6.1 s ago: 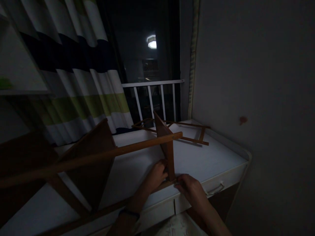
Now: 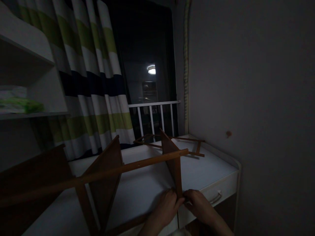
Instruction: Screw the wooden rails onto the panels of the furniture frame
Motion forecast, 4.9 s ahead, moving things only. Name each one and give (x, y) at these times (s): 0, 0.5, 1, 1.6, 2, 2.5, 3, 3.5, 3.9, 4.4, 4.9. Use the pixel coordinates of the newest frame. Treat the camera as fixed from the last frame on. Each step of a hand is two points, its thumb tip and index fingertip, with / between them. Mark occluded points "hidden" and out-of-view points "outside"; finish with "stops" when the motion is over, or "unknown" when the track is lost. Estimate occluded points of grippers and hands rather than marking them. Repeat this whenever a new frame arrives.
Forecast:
metal hex key: hidden hidden hidden (201, 212) (199, 211) (196, 210) (186, 210) (187, 206) stops
left hand: (183, 199)/(183, 198) (183, 200)/(184, 198) (183, 199)/(183, 199) (192, 227)/(192, 230) (190, 222)/(195, 233) (191, 233)/(193, 227) (181, 214)/(181, 211) (180, 207)/(181, 219) (180, 207)/(181, 219) (184, 207)/(185, 214) (180, 204)/(186, 210)
right hand: (188, 205)/(182, 199) (190, 208)/(182, 198) (187, 203)/(183, 202) (213, 218)/(201, 195) (202, 234)/(196, 204) (198, 219)/(195, 210) (192, 219)/(188, 214) (194, 217)/(188, 208) (194, 221)/(188, 209) (193, 220)/(186, 209) (195, 221)/(188, 211)

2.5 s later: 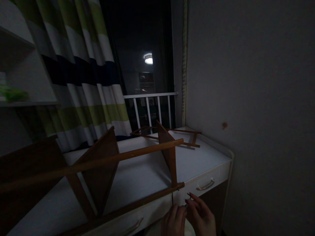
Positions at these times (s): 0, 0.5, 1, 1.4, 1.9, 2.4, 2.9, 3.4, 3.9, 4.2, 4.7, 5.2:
metal hex key: (188, 195) (179, 195) (180, 192) stops
left hand: (183, 215)/(185, 210) (174, 199)/(174, 196) (174, 193)/(174, 204) (174, 193)/(174, 203) (177, 193)/(179, 199) (174, 190)/(179, 195) (173, 192)/(180, 196) (177, 192)/(181, 197) (180, 193)/(181, 200) (182, 193)/(182, 199) (179, 193)/(180, 199) (173, 193)/(176, 198)
right hand: (190, 202)/(188, 195) (185, 203)/(181, 199) (187, 201)/(181, 193) (187, 205)/(181, 194) (186, 204)/(179, 195) (187, 205)/(181, 196) (187, 206)/(181, 196) (188, 204)/(180, 196) (187, 204)/(180, 198) (188, 204)/(180, 200) (182, 197)/(179, 200) (184, 199)/(179, 196)

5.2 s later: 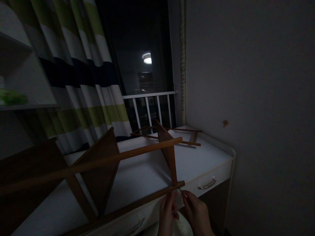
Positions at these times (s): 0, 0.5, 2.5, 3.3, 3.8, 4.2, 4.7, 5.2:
metal hex key: (181, 191) (186, 189) (183, 189) (175, 199) (175, 199) (175, 199) (175, 193) (176, 192)
left hand: (174, 193)/(177, 197) (172, 198)/(174, 199) (177, 198)/(177, 198) (165, 192)/(165, 189) (164, 201)/(175, 188) (167, 201)/(175, 195) (176, 202)/(183, 201) (177, 198)/(180, 197)

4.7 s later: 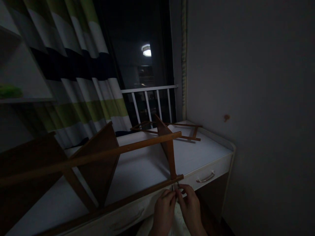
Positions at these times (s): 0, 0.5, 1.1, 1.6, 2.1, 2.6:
metal hex key: (174, 186) (175, 186) (173, 190) stops
left hand: (174, 195)/(181, 194) (175, 191)/(178, 190) (160, 171)/(161, 166) (174, 165)/(161, 150) (174, 158)/(164, 148) (174, 159)/(170, 155)
right hand: (179, 191)/(178, 189) (186, 190)/(180, 183) (183, 191)/(177, 185) (183, 192)/(175, 185) (181, 195)/(175, 188) (184, 190)/(180, 183)

